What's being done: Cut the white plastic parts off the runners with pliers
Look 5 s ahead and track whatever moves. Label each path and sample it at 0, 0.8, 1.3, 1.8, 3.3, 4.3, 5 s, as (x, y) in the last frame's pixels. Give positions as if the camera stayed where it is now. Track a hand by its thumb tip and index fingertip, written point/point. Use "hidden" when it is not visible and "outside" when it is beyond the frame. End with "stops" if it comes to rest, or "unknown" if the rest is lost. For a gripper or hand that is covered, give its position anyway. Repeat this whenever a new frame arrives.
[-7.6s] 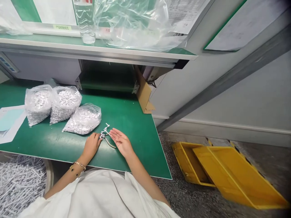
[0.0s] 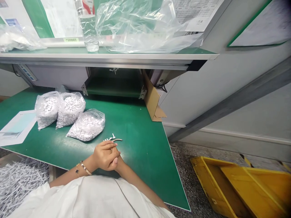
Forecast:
left hand: (115, 158)/(120, 154) (120, 163)/(126, 155) (105, 141)/(114, 134) (93, 145)/(99, 148) (94, 144)/(97, 146) (97, 144)/(101, 145) (95, 147)/(100, 150)

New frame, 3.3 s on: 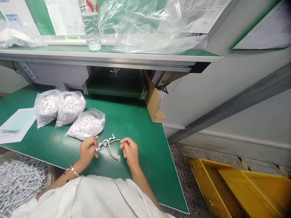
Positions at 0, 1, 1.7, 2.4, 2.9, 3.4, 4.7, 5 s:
left hand: (94, 145)/(97, 147) (97, 144)/(101, 145) (95, 148)/(100, 150) (95, 144)/(101, 144) (94, 147)/(95, 152) (96, 139)/(101, 142) (96, 151)/(97, 157) (95, 151)/(96, 157)
right hand: (124, 144)/(121, 143) (123, 144)/(119, 142) (129, 145)/(126, 144) (131, 146)/(132, 147) (128, 145)/(125, 141) (130, 147)/(131, 149) (125, 147)/(120, 146) (125, 148)/(120, 149)

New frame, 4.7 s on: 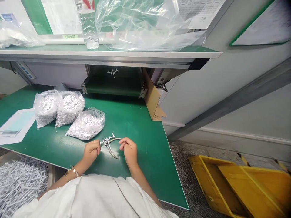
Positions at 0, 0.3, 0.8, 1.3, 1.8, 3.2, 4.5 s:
white plastic runner: (107, 139) (107, 139) (107, 139) (105, 136) (102, 134) (108, 136) (111, 138)
small white plastic part: hidden hidden hidden hidden (97, 141) (101, 140) (103, 140)
left hand: (96, 150)/(97, 155) (95, 150)/(96, 156) (98, 145)/(103, 145) (99, 142)/(103, 139) (98, 141)/(101, 137) (101, 140)/(103, 139) (103, 140)/(105, 140)
right hand: (125, 145)/(119, 144) (125, 146)/(120, 148) (120, 138)/(117, 133) (108, 154)/(114, 138) (110, 148)/(113, 141) (108, 150)/(109, 142) (109, 150)/(109, 143)

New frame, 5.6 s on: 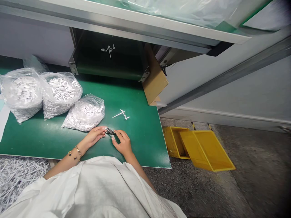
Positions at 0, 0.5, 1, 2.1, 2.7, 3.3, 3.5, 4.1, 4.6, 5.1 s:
metal cutting pliers: (114, 134) (113, 135) (113, 135) (113, 135) (114, 138) (114, 135) (113, 135) (129, 132) (131, 129) (123, 128)
white plastic runner: (122, 113) (122, 113) (122, 113) (122, 113) (122, 113) (122, 113) (122, 113) (123, 113) (121, 118) (113, 130)
small white plastic part: (105, 130) (106, 129) (105, 129) (106, 129) (105, 128) (51, 107) (8, 90) hidden hidden hidden
left hand: (105, 129)/(107, 128) (106, 129)/(106, 127) (106, 129)/(106, 127) (106, 128)/(107, 127) (106, 128)/(106, 125) (55, 109)/(52, 105) (16, 94)/(7, 88) (120, 121)/(126, 119) (125, 119)/(127, 117) (108, 125)/(106, 124)
right hand: (113, 138)/(113, 131) (113, 137)/(112, 131) (113, 137)/(112, 130) (113, 137)/(113, 131) (115, 141)/(112, 134) (115, 138)/(113, 132) (114, 138)/(112, 132) (128, 135)/(129, 129) (130, 133)/(130, 128) (122, 132)/(122, 127)

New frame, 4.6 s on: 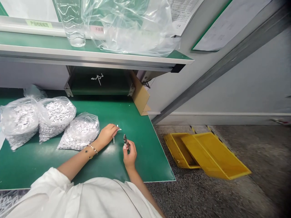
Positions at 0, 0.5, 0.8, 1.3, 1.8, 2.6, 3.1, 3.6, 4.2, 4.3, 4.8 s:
metal cutting pliers: (126, 143) (119, 143) (114, 147) (113, 148) (113, 148) (114, 150) (113, 150) (114, 148) (112, 147) stops
white plastic runner: (115, 132) (108, 146) (108, 147) (111, 148) (110, 149) (110, 150) (109, 150) (108, 151) (105, 149) stops
small white plastic part: hidden (102, 140) (103, 141) (104, 142) (104, 142) (105, 143) (104, 143) (104, 144) (84, 134) (78, 130) hidden
left hand: (119, 133)/(120, 131) (103, 141)/(101, 140) (103, 142)/(102, 141) (104, 143)/(103, 143) (104, 144)/(103, 143) (105, 145)/(104, 144) (105, 145)/(104, 144) (105, 145)/(104, 144) (84, 135)/(84, 135) (79, 130)/(77, 130) (80, 126)/(82, 122)
right hand: (125, 146)/(125, 141) (117, 147)/(118, 141) (113, 151)/(112, 144) (112, 151)/(111, 144) (112, 152)/(111, 145) (112, 152)/(110, 147) (112, 152)/(111, 148) (114, 151)/(111, 145) stops

